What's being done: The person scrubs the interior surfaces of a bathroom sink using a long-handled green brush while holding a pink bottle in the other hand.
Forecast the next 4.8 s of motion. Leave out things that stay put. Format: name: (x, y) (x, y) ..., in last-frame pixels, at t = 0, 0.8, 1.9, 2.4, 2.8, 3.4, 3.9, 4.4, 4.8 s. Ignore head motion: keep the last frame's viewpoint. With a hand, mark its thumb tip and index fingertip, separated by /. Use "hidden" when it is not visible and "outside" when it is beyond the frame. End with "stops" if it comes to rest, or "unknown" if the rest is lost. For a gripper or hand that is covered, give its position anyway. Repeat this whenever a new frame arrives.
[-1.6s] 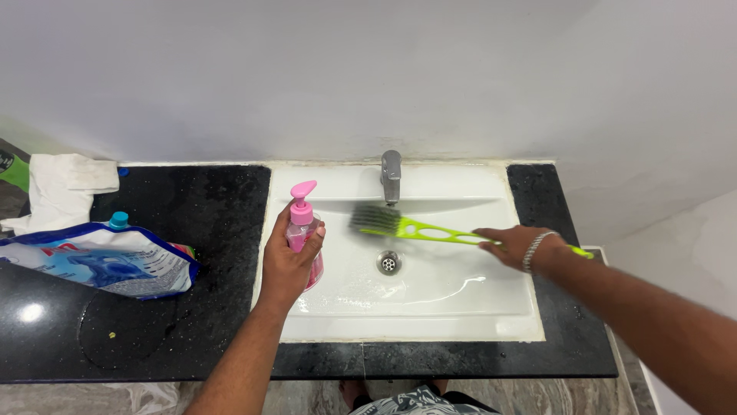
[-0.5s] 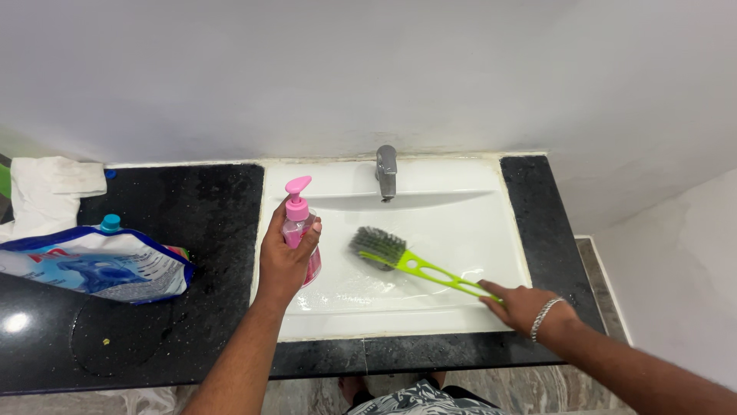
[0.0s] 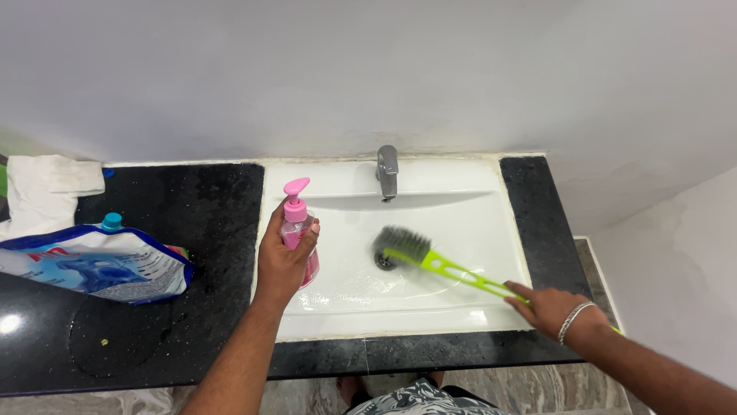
long-handled green scrub brush: (474, 280) (491, 259) (476, 270) (468, 280) (461, 272) (473, 279) (478, 265) (474, 282) (450, 282)
pink pump bottle: (298, 234) (305, 234) (297, 238) (299, 240) (298, 242) (297, 244) (298, 245) stops
left hand: (317, 226)/(301, 201) (323, 227)/(308, 203) (315, 231)/(300, 206) (317, 232)/(301, 206) (316, 234)/(300, 209) (315, 236)/(299, 212) (316, 237)/(299, 212) stops
right hand: (509, 301)/(509, 284) (521, 282)/(524, 268) (508, 288)/(508, 273) (504, 295)/(504, 281) (496, 291)/(495, 277) (505, 291)/(503, 276) (509, 281)/(508, 265) (508, 291)/(504, 279) (484, 294)/(478, 279)

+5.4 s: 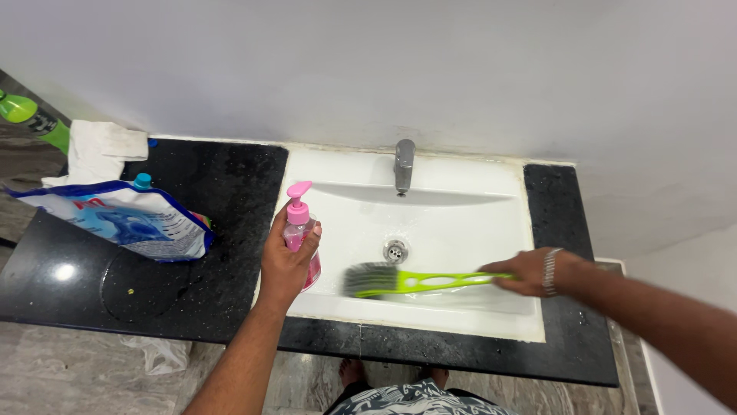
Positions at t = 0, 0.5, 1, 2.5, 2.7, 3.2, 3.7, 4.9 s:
long-handled green scrub brush: (455, 280) (410, 281) (396, 283) (502, 237) (467, 255) (509, 260) (539, 269) (638, 295)
pink pump bottle: (299, 236) (283, 240) (270, 250) (305, 252) (311, 252) (326, 247) (348, 230) (473, 240)
left hand: (318, 229)/(306, 207) (302, 232)/(285, 207) (288, 240)/(267, 216) (323, 241)/(301, 218) (330, 241)/(307, 217) (343, 236)/(324, 214) (367, 222)/(350, 196) (492, 245)/(507, 201)
right hand: (493, 281)/(485, 270) (456, 276)/(452, 281) (430, 279)/(424, 283) (537, 254)/(527, 230) (501, 270)/(488, 248) (546, 273)/(536, 250) (583, 290)/(572, 262) (670, 341)/(672, 326)

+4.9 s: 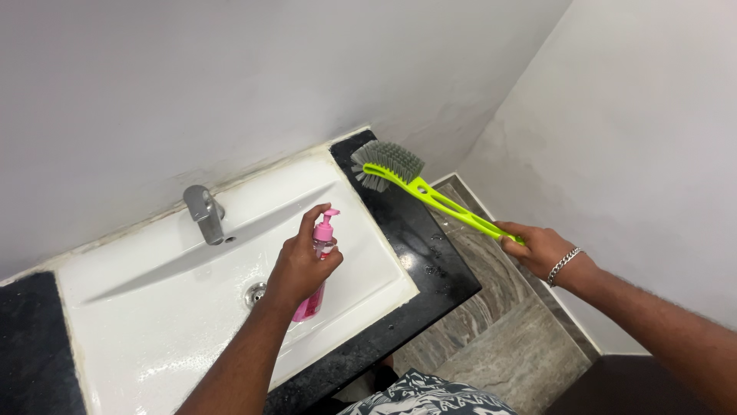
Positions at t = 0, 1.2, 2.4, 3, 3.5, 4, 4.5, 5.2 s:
long-handled green scrub brush: (466, 216) (429, 257) (413, 276) (419, 272) (423, 285) (417, 269) (420, 252) (466, 255)
pink pump bottle: (318, 259) (264, 290) (210, 302) (208, 282) stops
left hand: (336, 253)/(325, 205) (282, 279)/(260, 250) (234, 305)/(206, 285) (226, 276)/(217, 256) (226, 279)/(205, 261) (228, 277)/(214, 261) (229, 280)/(218, 264) (227, 282)/(210, 264)
right hand: (501, 240)/(498, 224) (468, 273)/(450, 245) (450, 292)/(440, 265) (453, 293)/(445, 269) (455, 302)/(449, 275) (449, 287)/(447, 264) (452, 274)/(451, 250) (503, 268)/(492, 244)

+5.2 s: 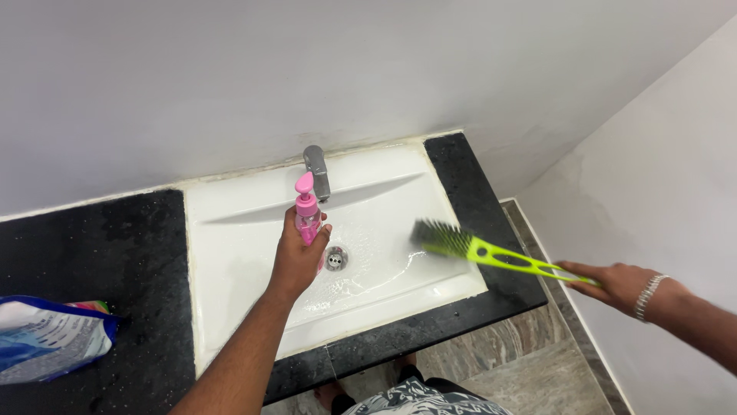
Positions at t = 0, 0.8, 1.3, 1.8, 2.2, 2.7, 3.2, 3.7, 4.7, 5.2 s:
long-handled green scrub brush: (533, 266) (547, 234) (519, 240) (496, 220) (483, 223) (515, 195) (477, 182) (492, 155) (491, 153) (498, 179)
pink pump bottle: (309, 221) (336, 222) (378, 212) (392, 212) (388, 215) (378, 222) (379, 230) (379, 235) (362, 245) (318, 253)
left hand: (327, 227)/(315, 209) (356, 230)/(339, 210) (397, 220)/(379, 198) (410, 220)/(390, 197) (406, 222)/(385, 198) (396, 228)/(374, 205) (398, 238)/(377, 216) (399, 240)/(380, 219) (383, 250)/(362, 230) (343, 253)/(318, 236)
right hand: (571, 286)/(561, 263) (587, 240)/(574, 220) (555, 246)/(542, 227) (529, 224)/(517, 208) (521, 224)/(506, 211) (549, 185)/(529, 176) (509, 163)/(492, 157) (518, 133)/(521, 130) (516, 127)/(531, 112) (516, 155)/(528, 142)

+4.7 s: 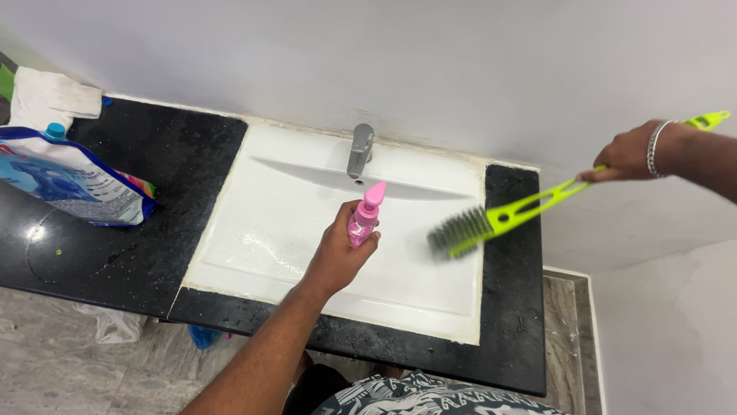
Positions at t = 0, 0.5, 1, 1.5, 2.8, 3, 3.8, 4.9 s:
long-handled green scrub brush: (546, 199) (544, 229) (532, 214) (574, 182) (524, 236) (532, 214) (487, 234) (497, 276)
pink pump bottle: (363, 222) (322, 213) (321, 212) (331, 216) (312, 203) (295, 193) (267, 162) (304, 158)
left hand: (378, 235)/(369, 210) (342, 221)/(330, 199) (341, 220)/(329, 200) (351, 224)/(339, 203) (331, 212)/(320, 191) (316, 201)/(305, 182) (288, 169)/(277, 150) (323, 163)/(313, 141)
right hand: (582, 180)/(611, 173) (572, 211)/(596, 204) (562, 201)/(590, 199) (609, 177)/(638, 173) (548, 235)/(578, 227) (554, 220)/(590, 220) (519, 241)/(556, 237) (524, 281)/(560, 279)

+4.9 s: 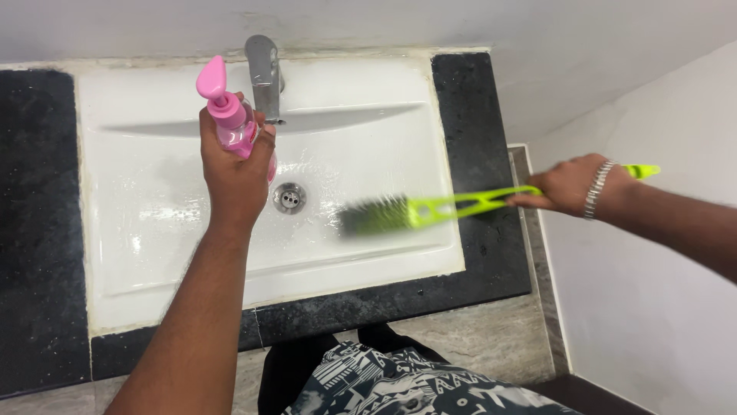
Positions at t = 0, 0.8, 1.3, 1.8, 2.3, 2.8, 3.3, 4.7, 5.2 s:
long-handled green scrub brush: (484, 202) (369, 235) (508, 179) (413, 223) (417, 213) (421, 218) (408, 222) (415, 196) (413, 202)
pink pump bottle: (236, 127) (191, 168) (158, 182) (167, 177) (180, 165) (188, 156) (196, 158) (232, 139) (217, 134)
left hand: (267, 127)/(240, 97) (234, 171)/(197, 144) (207, 185)/(164, 155) (216, 181)/(185, 159) (226, 174)/(196, 142) (232, 166)/(202, 133) (241, 167)/(213, 137) (274, 144)/(250, 122) (261, 139)/(236, 118)
right hand: (517, 204)/(543, 189) (399, 240)/(423, 228) (536, 184)/(559, 174) (441, 229)/(461, 223) (440, 226)/(461, 224) (443, 231)/(465, 235) (444, 241)/(440, 225) (450, 208)/(430, 188) (448, 214)/(428, 193)

